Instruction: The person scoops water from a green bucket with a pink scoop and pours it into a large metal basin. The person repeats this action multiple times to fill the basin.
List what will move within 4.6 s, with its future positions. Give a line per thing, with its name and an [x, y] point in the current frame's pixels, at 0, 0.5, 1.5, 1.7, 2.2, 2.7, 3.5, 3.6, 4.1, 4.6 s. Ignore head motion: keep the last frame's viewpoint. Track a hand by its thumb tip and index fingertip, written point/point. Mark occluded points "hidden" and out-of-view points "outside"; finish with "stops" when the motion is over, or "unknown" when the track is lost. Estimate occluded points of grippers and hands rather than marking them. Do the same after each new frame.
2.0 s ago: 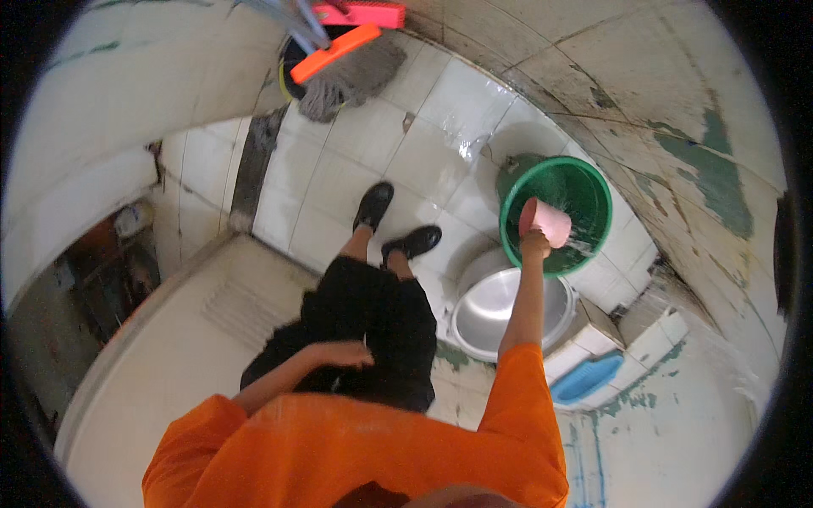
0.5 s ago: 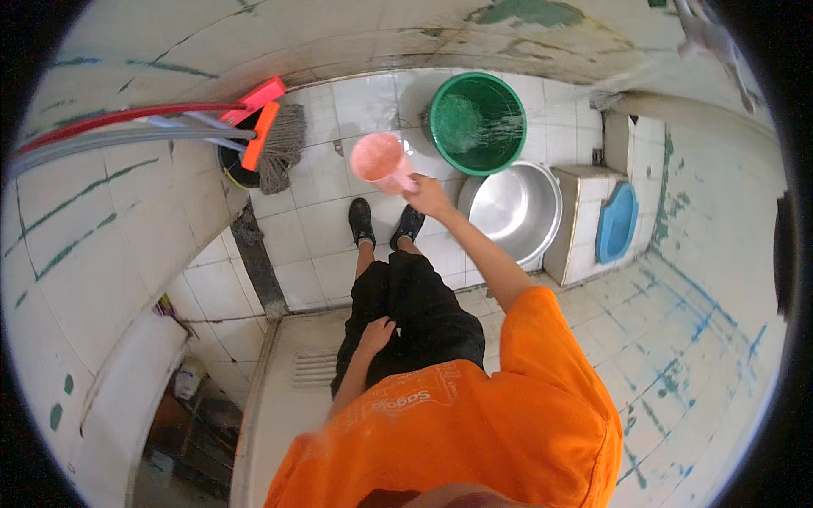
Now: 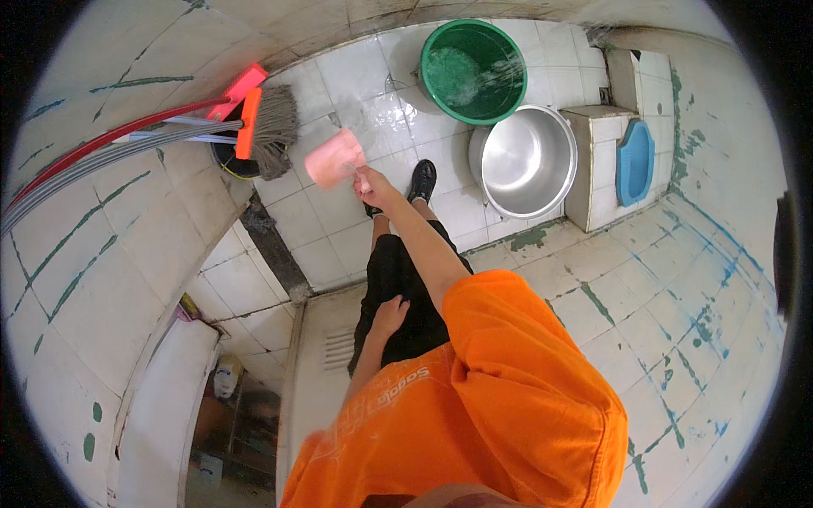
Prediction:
pink plastic water scoop: [335, 160] [358, 124] [472, 82] [462, 86] [481, 52] [513, 32] [476, 124] [456, 159] [425, 268] [556, 297]
left hand: [408, 302]/[400, 297] [389, 296]/[383, 292] [411, 250]/[404, 245] [413, 251]/[406, 245] [406, 282]/[397, 275] [382, 291]/[375, 284] [348, 270]/[347, 258] [344, 272]/[341, 261] [342, 277]/[336, 268] [345, 282]/[338, 274]
right hand: [360, 167]/[358, 169] [403, 145]/[385, 152] [459, 90]/[461, 94] [456, 90]/[460, 92] [520, 79]/[513, 81] [574, 80]/[563, 83] [518, 214]/[517, 201] [492, 240]/[490, 228] [461, 286]/[452, 289] [575, 275]/[573, 279]

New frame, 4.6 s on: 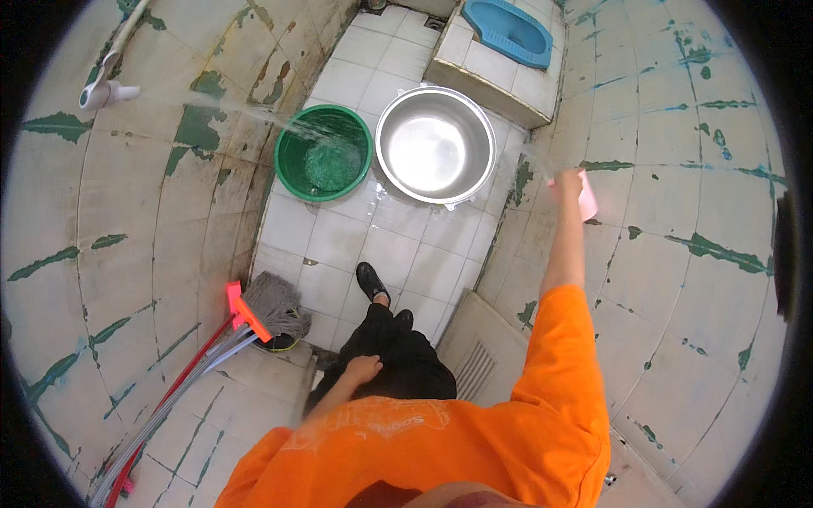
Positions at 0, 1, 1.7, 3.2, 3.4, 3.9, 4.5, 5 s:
pink plastic water scoop: [581, 197] [359, 159] [333, 156] stops
left hand: [379, 365]/[374, 363] [392, 358]/[388, 358] [393, 353]/[388, 354] [371, 349]/[359, 347] [385, 320]/[375, 320] [402, 217]/[388, 216] [420, 210]/[424, 204] [418, 186]/[430, 184]
right hand: [554, 173]/[558, 176] [342, 146]/[355, 151] [97, 120]/[95, 87] [447, 308]/[451, 296] [459, 296]/[462, 291] [489, 196]/[496, 194] [486, 144]/[486, 148] [503, 131]/[504, 134]

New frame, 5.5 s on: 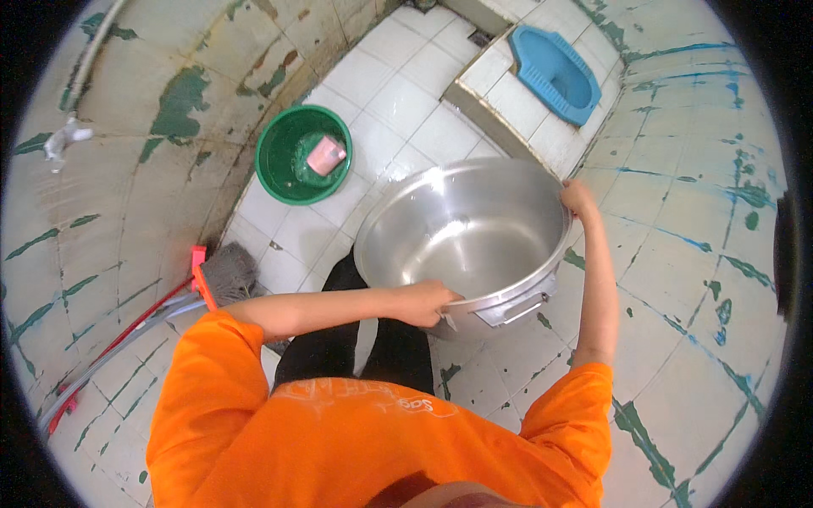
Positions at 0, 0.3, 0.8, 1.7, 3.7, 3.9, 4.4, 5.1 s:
large metal basin with handles: [462, 244] [489, 277] [465, 258] [519, 219] [415, 291] [398, 281] [375, 389] [350, 338]
left hand: [435, 310]/[463, 306] [481, 309]/[501, 305] [472, 280]/[486, 272] [510, 162]/[544, 148] [399, 320]/[423, 296] [411, 340]/[424, 321] [346, 255]/[362, 258] [295, 271]/[320, 279]
right hand: [565, 193]/[562, 189] [563, 301]/[552, 293] [452, 320]/[441, 318] [540, 291]/[533, 295] [509, 275]/[516, 295] [489, 291]/[496, 306] unknown

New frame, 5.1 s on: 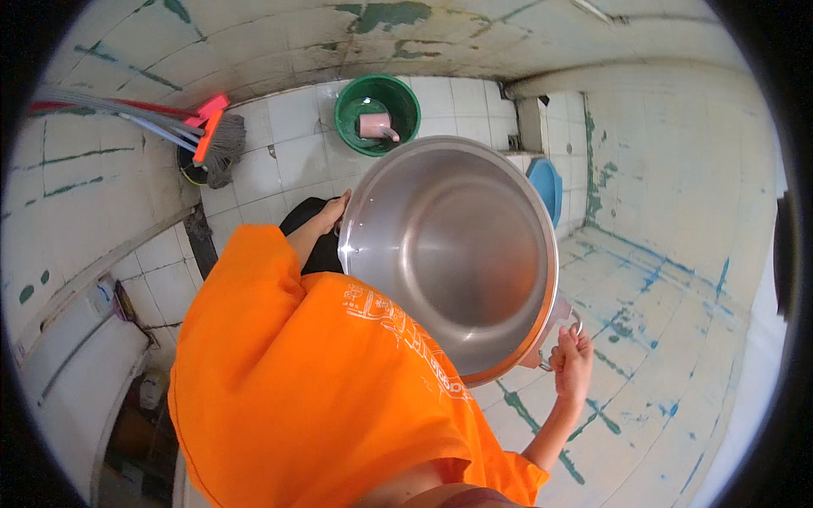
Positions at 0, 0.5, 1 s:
large metal basin with handles: [451, 258] [445, 227] [396, 225]
left hand: [350, 190]/[358, 209] [323, 155]/[326, 165] [266, 232]/[280, 242]
right hand: [569, 328]/[573, 343] [578, 298]/[564, 319] [569, 209]/[566, 233]

